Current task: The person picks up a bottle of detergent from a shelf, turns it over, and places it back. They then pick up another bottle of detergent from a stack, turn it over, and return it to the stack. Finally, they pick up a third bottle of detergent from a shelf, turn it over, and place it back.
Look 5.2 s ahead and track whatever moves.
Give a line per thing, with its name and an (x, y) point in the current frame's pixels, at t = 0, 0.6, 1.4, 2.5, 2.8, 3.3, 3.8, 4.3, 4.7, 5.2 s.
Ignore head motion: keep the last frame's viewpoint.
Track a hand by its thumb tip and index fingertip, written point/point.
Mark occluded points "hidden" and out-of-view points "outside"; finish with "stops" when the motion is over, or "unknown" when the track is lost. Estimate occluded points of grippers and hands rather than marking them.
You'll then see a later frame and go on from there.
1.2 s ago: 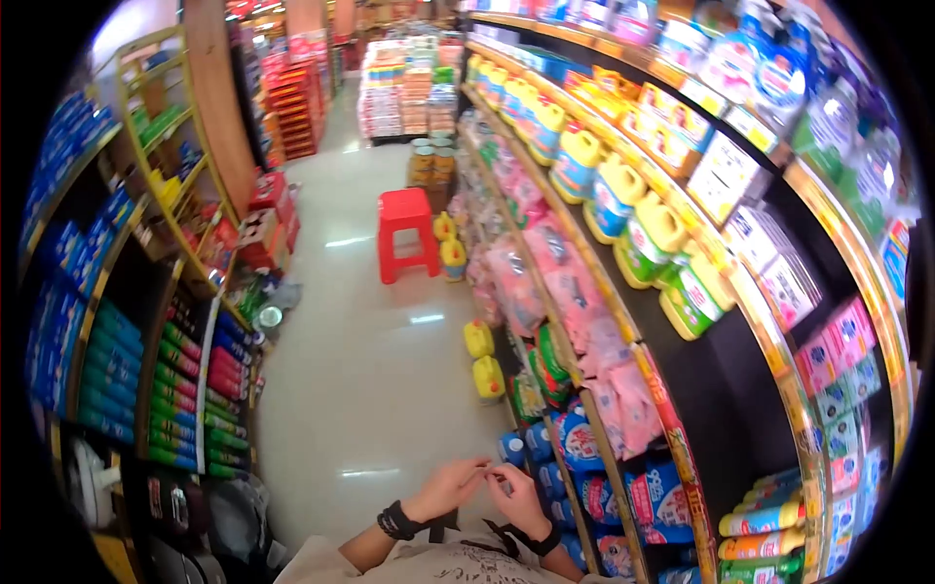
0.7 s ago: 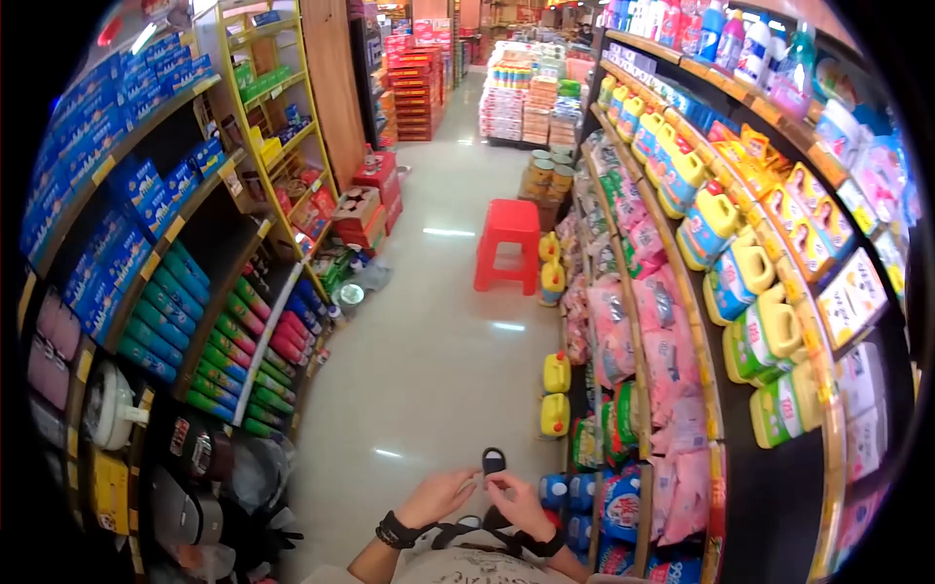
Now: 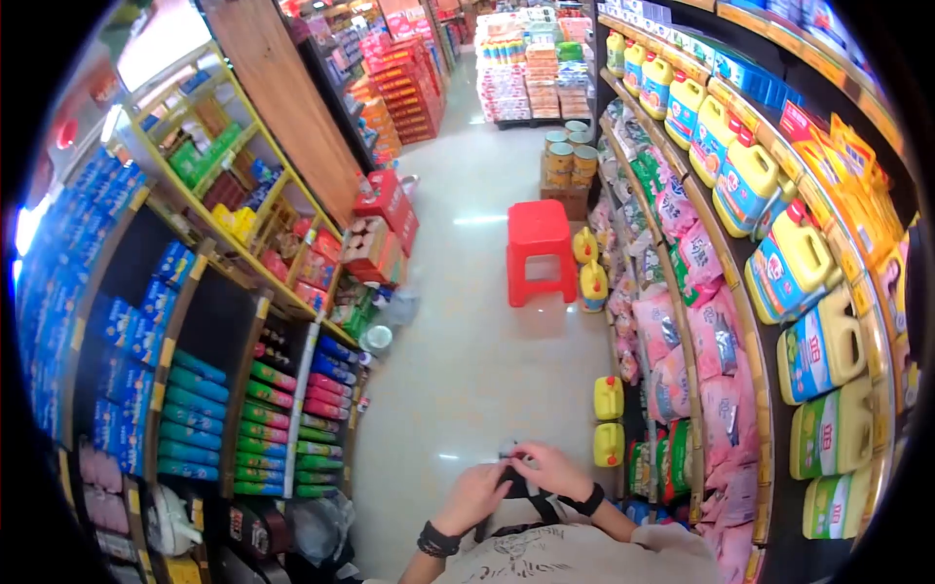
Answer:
yellow detergent bottle with blue label and red cap: hidden hidden hidden (483, 53) (483, 53) (483, 53) (483, 53) (483, 53) (483, 53) (475, 82)
left hand: (508, 485)/(508, 462) (421, 309)/(420, 292) (383, 213)/(383, 207) (425, 111)/(428, 111) (436, 104)/(438, 105) (454, 80)/(456, 78) (475, 68)/(482, 65) (469, 61)/(474, 57) (460, 64)/(457, 68) (470, 85)/(473, 87)
right hand: (514, 463)/(513, 454) (434, 309)/(433, 301) (387, 215)/(384, 213) (426, 119)/(428, 120) (436, 108)/(436, 110) (455, 82)/(454, 81) (473, 74)/(475, 76) (467, 66)/(468, 67) (465, 57)/(467, 56) (478, 71)/(478, 72)

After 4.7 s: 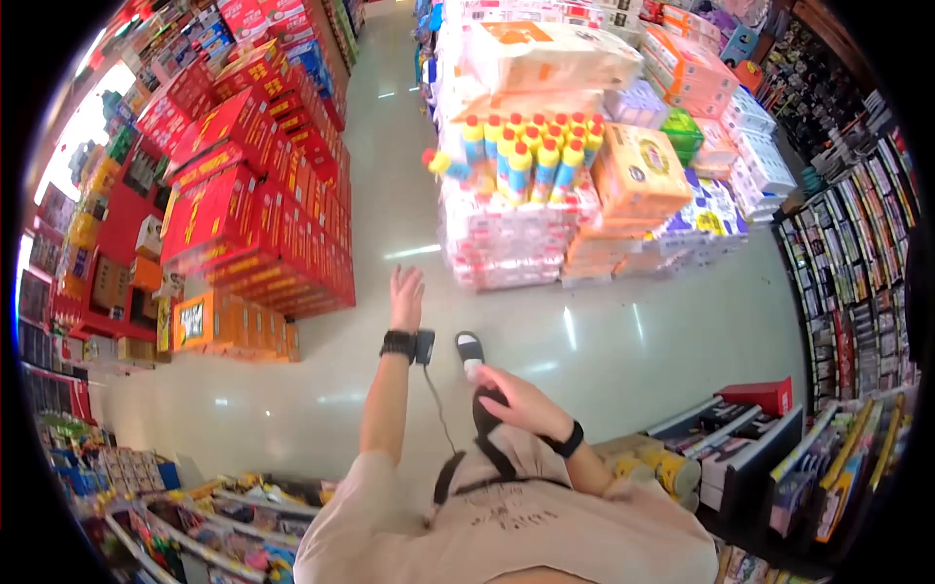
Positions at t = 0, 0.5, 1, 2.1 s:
yellow detergent bottle with blue label and red cap: (451, 168) (430, 201) (419, 232) (370, 185)
left hand: (414, 277)/(400, 265) (422, 220)/(429, 221) (429, 257)/(419, 249) (360, 241)/(358, 242)
right hand: (483, 402)/(478, 367) (473, 268)/(470, 266) (435, 306)/(453, 291) (376, 265)/(380, 238)

